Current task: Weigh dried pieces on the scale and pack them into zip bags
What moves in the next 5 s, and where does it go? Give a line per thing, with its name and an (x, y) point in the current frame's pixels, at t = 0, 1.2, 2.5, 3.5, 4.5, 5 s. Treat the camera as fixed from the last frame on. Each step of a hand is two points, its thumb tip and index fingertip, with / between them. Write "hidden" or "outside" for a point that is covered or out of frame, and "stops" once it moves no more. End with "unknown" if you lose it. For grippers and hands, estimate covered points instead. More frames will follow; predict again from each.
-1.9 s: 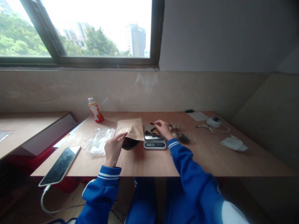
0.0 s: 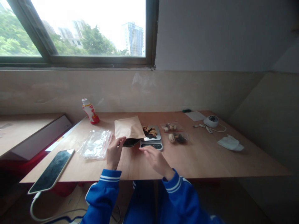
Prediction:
clear zip bag: hidden hidden hidden (98, 142) (145, 135) (134, 140)
left hand: (124, 140)/(125, 139) (123, 141)/(124, 138) (114, 144)/(116, 144) (101, 145)/(102, 143) (145, 146)/(147, 142) (131, 145)/(130, 143)
right hand: (146, 151)/(140, 150) (129, 143)/(127, 146) (160, 131)/(157, 131) (177, 148)/(172, 147) (149, 144)/(145, 143) (153, 134)/(152, 128)

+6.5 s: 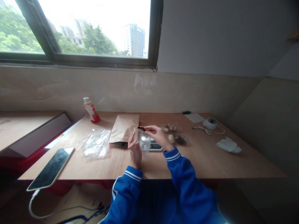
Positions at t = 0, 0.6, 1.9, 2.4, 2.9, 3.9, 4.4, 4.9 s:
bunch of dark and tan dried pieces: (144, 129) (148, 131) (148, 130) (145, 129) (149, 129) (145, 135) (139, 134) (138, 147)
right hand: (144, 132)/(144, 129) (149, 136)/(147, 134) (154, 130)/(151, 128) (151, 123)/(145, 122) (149, 130)/(148, 127) (145, 136)/(145, 133) (140, 124)/(141, 122) (141, 144)/(146, 133)

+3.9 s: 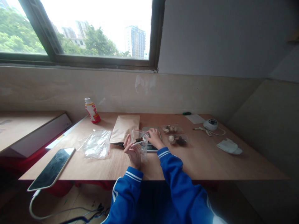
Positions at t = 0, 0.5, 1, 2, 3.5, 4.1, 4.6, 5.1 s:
clear zip bag: (140, 144) (139, 145) (140, 145) (154, 159) (152, 156) stops
bunch of dark and tan dried pieces: (145, 136) (140, 135) (138, 148) (151, 162) (149, 158) (149, 159) stops
left hand: (134, 146)/(132, 145) (133, 145)/(131, 144) (135, 147)/(132, 147) (139, 148)/(143, 149) unknown
right hand: (145, 137)/(146, 134) (141, 125)/(142, 123) (142, 145)/(147, 133) (171, 147)/(165, 148) (166, 146)/(163, 146) (166, 146)/(162, 145) (166, 146)/(162, 146) (163, 147)/(160, 146)

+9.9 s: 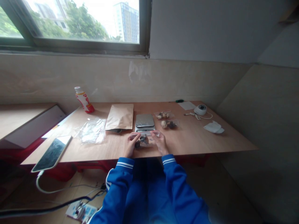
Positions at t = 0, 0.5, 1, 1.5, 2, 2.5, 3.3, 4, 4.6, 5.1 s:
clear zip bag: (145, 139) (144, 140) (143, 140) (144, 140) (143, 140) (143, 140) (142, 140) (170, 129) (169, 122) (169, 122)
bunch of dark and tan dried pieces: (143, 141) (143, 142) (143, 142) (143, 142) (142, 142) (142, 142) (141, 143) (168, 131) (168, 124) (168, 124)
left hand: (140, 134)/(140, 134) (141, 135)/(141, 133) (141, 135)/(142, 134) (143, 135)/(144, 134) (143, 136)/(143, 133) (142, 136)/(143, 135) (129, 132)/(139, 132) (128, 132)/(137, 134) (111, 131)/(115, 124) (114, 128)/(118, 124)
right hand: (151, 132)/(151, 133) (147, 133)/(147, 133) (147, 133)/(147, 133) (145, 134)/(145, 134) (145, 134)/(144, 134) (145, 135)/(144, 136) (157, 130)/(147, 136) (171, 126)/(179, 121) (147, 128)/(145, 124) (127, 133)/(124, 130)

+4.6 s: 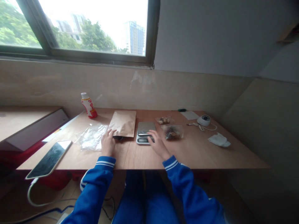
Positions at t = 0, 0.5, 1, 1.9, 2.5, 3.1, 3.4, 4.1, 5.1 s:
long tan and dark dried piece: hidden hidden hidden hidden hidden (126, 139) (123, 142) (143, 126) (143, 129)
left hand: (112, 138)/(116, 131) (116, 135)/(120, 131) (114, 129)/(114, 126) (118, 133)/(119, 132) (120, 134)/(120, 133) (122, 134)/(123, 132) (120, 132)/(121, 131) (113, 136)/(115, 134) (115, 131)/(116, 130)
right hand: (149, 137)/(147, 132) (128, 141)/(126, 138) (149, 127)/(148, 123) (124, 140)/(123, 136) (128, 140)/(126, 139) (129, 141)/(127, 139) (130, 141)/(125, 139) (146, 124)/(143, 124) (146, 121)/(144, 122)

